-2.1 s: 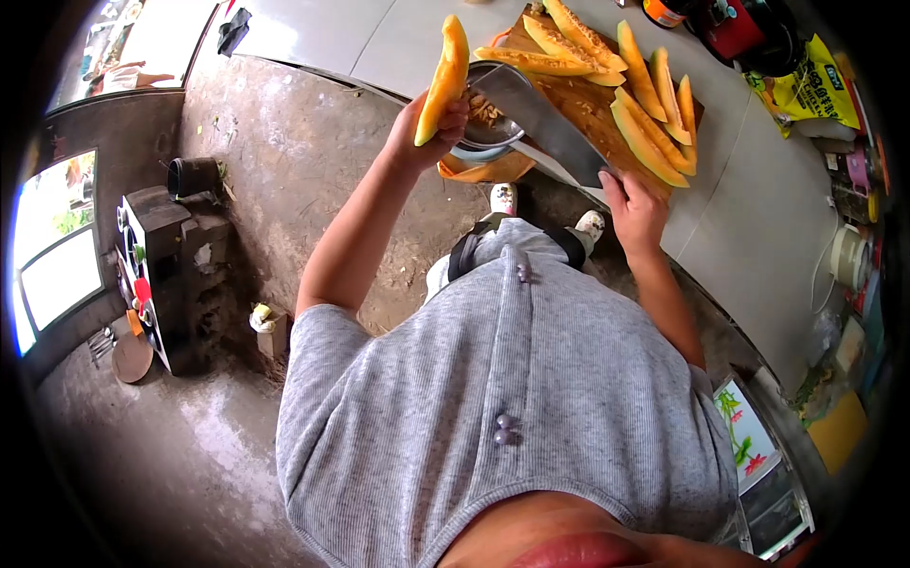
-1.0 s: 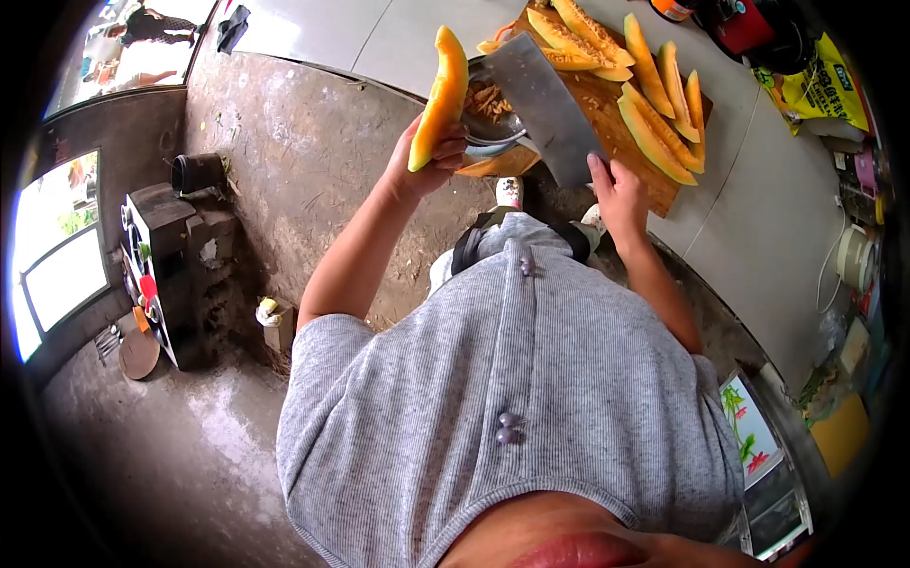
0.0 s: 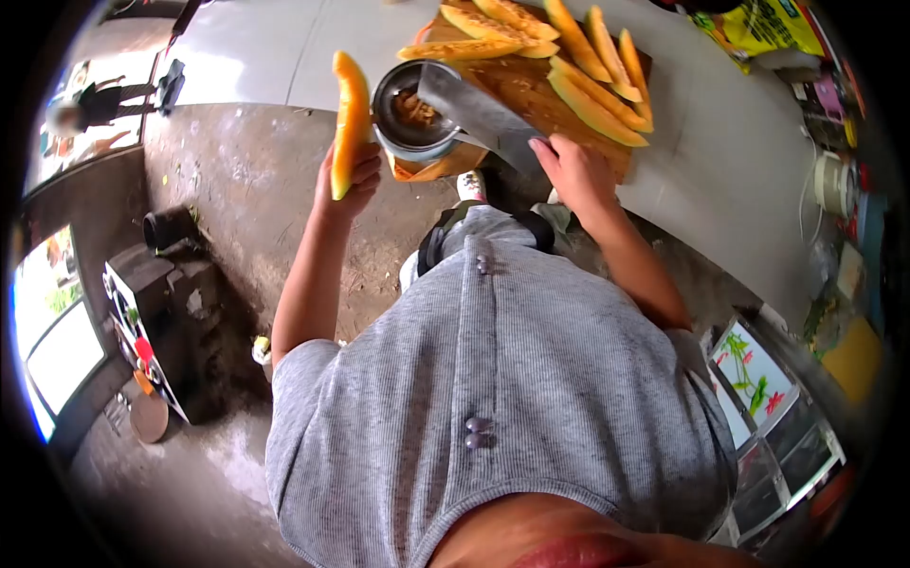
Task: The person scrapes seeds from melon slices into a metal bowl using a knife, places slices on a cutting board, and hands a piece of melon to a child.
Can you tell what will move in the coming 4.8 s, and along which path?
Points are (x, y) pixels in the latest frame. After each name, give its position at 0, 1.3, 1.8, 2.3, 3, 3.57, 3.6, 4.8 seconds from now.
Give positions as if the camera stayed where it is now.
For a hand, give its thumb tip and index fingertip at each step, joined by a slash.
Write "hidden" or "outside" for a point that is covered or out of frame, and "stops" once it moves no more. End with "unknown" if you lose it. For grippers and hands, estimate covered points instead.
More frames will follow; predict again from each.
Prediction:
steel cleaver: (483, 116) (697, 148) (621, 139) (580, 154) (533, 111) (527, 101) (528, 101) (578, 132)
long melon slice: (351, 125) (508, 135) (495, 110) (495, 110) (495, 110) (495, 110) (495, 110) (489, 102)
small melon piece: hidden hidden (259, 238) (196, 210) (179, 194) (170, 207) (170, 208) (157, 267)
left hand: (347, 136)/(371, 124) (530, 146)/(549, 163) (248, 225)/(258, 221) (207, 204)/(210, 206) (194, 179)/(195, 176) (179, 195)/(185, 193) (179, 194)/(185, 188) (483, 121)/(499, 108)
right hand: (534, 145)/(559, 159) (726, 195)/(728, 220) (668, 184)/(671, 186) (589, 223)/(598, 207) (555, 178)/(565, 164) (562, 162)/(566, 145) (565, 161)/(569, 145) (621, 183)/(617, 168)

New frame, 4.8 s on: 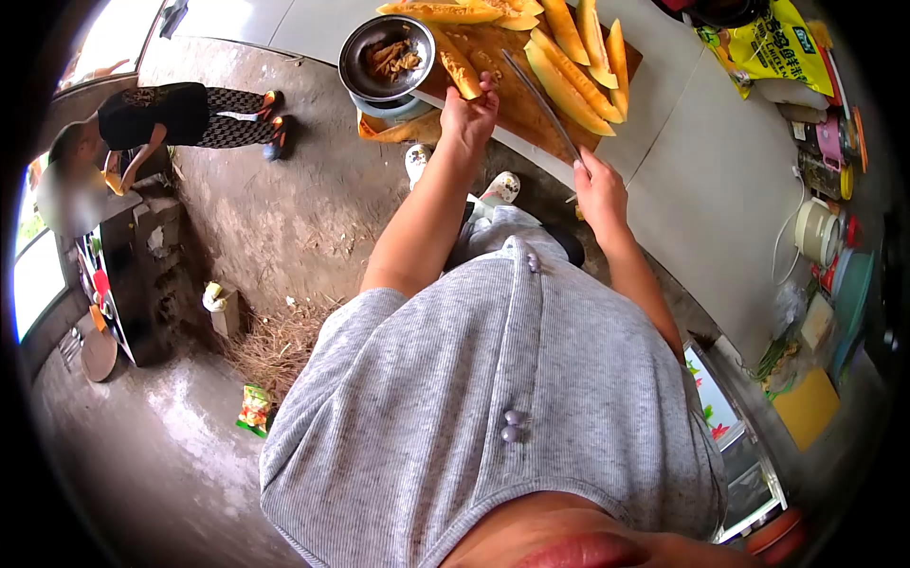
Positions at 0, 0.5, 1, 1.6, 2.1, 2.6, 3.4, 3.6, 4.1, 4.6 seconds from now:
steel cleaver: (542, 106) (547, 105) (524, 30) (439, 18) (450, 24) (454, 29) (439, 32) (427, 41) (440, 34) (436, 37)
long melon slice: (456, 64) (461, 65) (402, 31) (339, 27) (341, 29) (344, 32) (347, 29) (346, 30) (351, 24) (354, 17)
left hand: (449, 84)/(468, 73) (452, 87)/(477, 86) (370, 62)/(393, 73) (317, 33)/(333, 47) (320, 38)/(334, 53) (322, 39)/(336, 56) (327, 34)/(340, 50) (332, 33)/(344, 49) (335, 26)/(349, 41) (335, 24)/(354, 33)
right hand: (579, 165)/(579, 149) (584, 160)/(586, 146) (575, 83)/(580, 88) (482, 52)/(494, 54) (491, 62)/(499, 68) (497, 65)/(505, 68) (484, 65)/(495, 64) (475, 71)/(488, 72) (487, 68)/(500, 71) (478, 73)/(497, 79)

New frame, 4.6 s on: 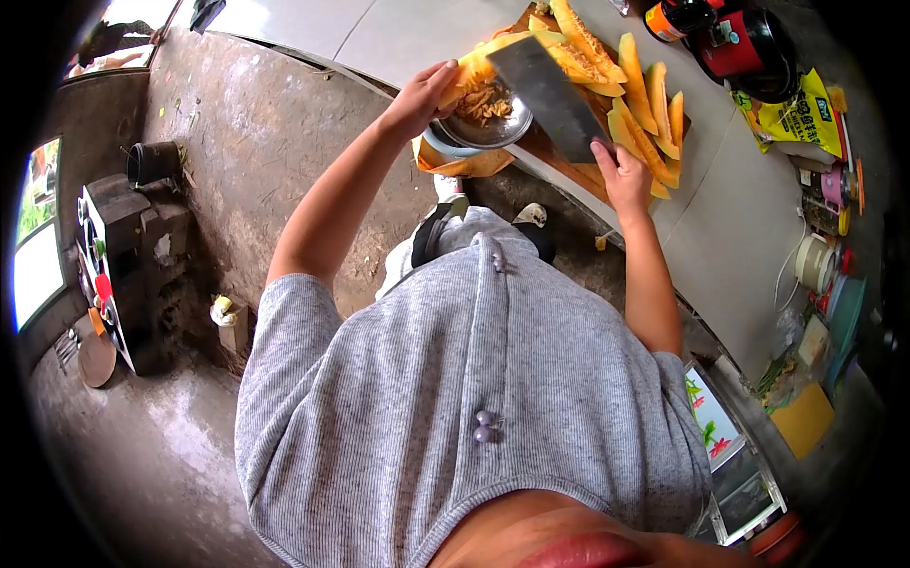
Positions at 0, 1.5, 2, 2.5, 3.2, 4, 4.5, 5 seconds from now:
steel cleaver: (550, 99) (560, 89) (538, 113) (557, 95) (539, 107) (540, 125) (542, 101) (544, 99)
long melon slice: (481, 62) (484, 62) (488, 54) (484, 58) (488, 53) (491, 39) stops
right hand: (591, 146)/(599, 151) (594, 140)/(603, 152) (582, 158)/(597, 168) (596, 146)/(611, 162) (583, 152)/(598, 164) (595, 160)/(613, 169) (589, 149)/(599, 152) (587, 149)/(601, 159)

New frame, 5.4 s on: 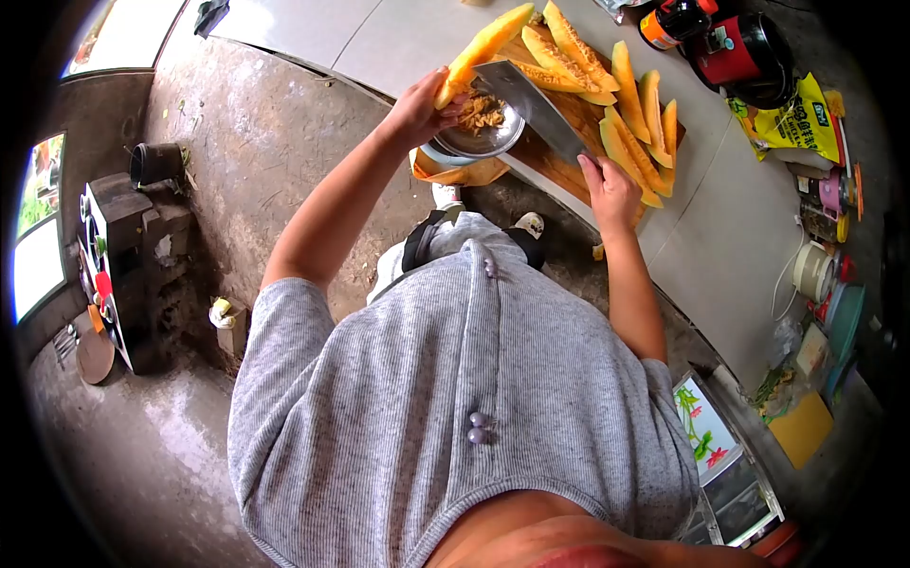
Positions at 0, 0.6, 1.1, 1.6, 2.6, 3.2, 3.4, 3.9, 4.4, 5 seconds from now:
steel cleaver: (533, 112) (532, 115) (544, 131) (529, 110) (518, 122) (566, 112) (563, 93) (550, 83) (569, 75) (529, 105)
long melon slice: (481, 50) (481, 49) (481, 47) (482, 51) (488, 40) (488, 47) (492, 47) (506, 70) (482, 58) (483, 57)
left hand: (447, 69)/(465, 82) (441, 66)/(454, 67) (444, 63)/(455, 62) (451, 72)/(469, 84) (450, 68)/(467, 72) (456, 66)/(476, 79) (454, 69)/(481, 79) (475, 76)/(502, 85) (459, 74)/(482, 86) (440, 56)/(484, 88)
right hand: (580, 158)/(592, 166) (585, 156)/(602, 166) (597, 155)/(622, 166) (568, 157)/(575, 158) (561, 173)/(564, 176) (580, 168)/(577, 197) (580, 144)/(576, 172) (573, 128)/(575, 155) (600, 137)/(611, 157) (590, 152)/(601, 153)

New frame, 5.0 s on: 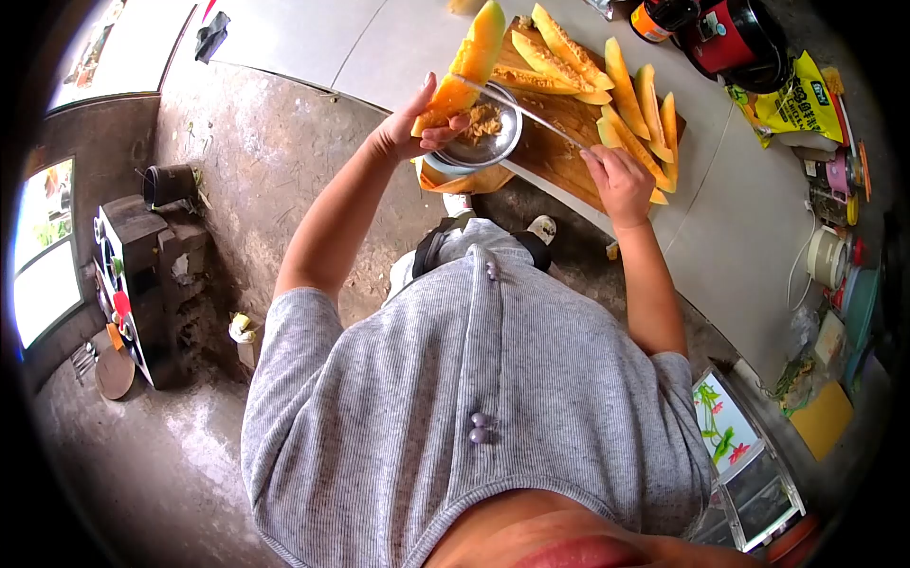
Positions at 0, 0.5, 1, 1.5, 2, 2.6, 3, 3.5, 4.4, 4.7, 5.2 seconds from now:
steel cleaver: (520, 112) (534, 101) (526, 128) (513, 140) (530, 151) (535, 155) (532, 151) (530, 158) (568, 159) (540, 158) (555, 142)
long melon slice: (469, 68) (466, 68) (465, 64) (454, 63) (453, 59) (446, 65) (451, 72) (445, 67) (477, 91) (463, 77) (434, 81)
left hand: (427, 72)/(474, 99) (436, 72)/(472, 94) (450, 78)/(473, 102) (448, 69)/(474, 90) (463, 69)/(472, 71) (454, 79)/(466, 82) (457, 77)/(477, 89) (459, 78)/(470, 83) (476, 103)/(497, 116) (463, 87)/(487, 101) (444, 96)/(448, 104)
right hand: (585, 154)/(596, 153) (591, 156)/(602, 154) (589, 166)/(600, 165) (576, 171)/(585, 168) (569, 200)/(571, 222) (566, 205)/(574, 220) (566, 200)/(564, 219) (561, 207)/(559, 229) (595, 208)/(598, 233) (575, 201)/(579, 221) (587, 191)/(598, 213)

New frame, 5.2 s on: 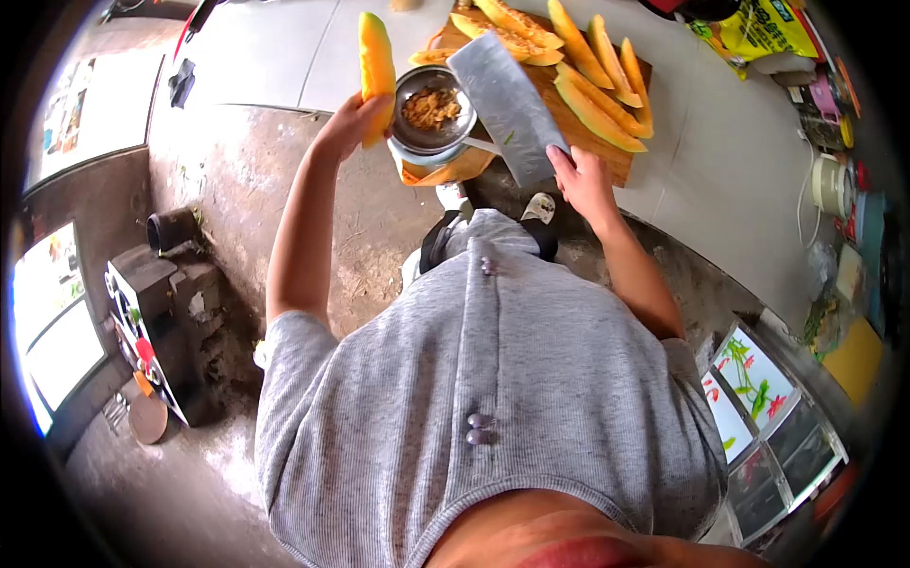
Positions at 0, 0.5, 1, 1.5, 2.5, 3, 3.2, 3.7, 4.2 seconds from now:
steel cleaver: (508, 108) (660, 152) (668, 166) (676, 170) (550, 137) (504, 118) (507, 114) (548, 172) (528, 179)
metal bowl: (431, 109) (431, 109) (431, 109) (431, 109) (431, 109) (431, 111) (381, 105) (352, 84) (352, 84)
long melon slice: (377, 77) (559, 148) (593, 147) (602, 150) stops
left hand: (389, 88)/(398, 96) (579, 163)/(577, 178) (612, 155)/(609, 173) (556, 83)/(543, 78) (420, 96)/(423, 88) (394, 122)/(399, 119) (349, 123)/(355, 120) (337, 111)/(345, 120) (486, 114)/(478, 76)
right hand: (550, 149)/(568, 169) (673, 202)/(666, 224) (685, 214)/(685, 237) (688, 217)/(685, 238) (559, 208)/(567, 190) (523, 186)/(532, 168) (533, 176)/(536, 156) (542, 225)/(542, 243) (513, 225)/(508, 243)

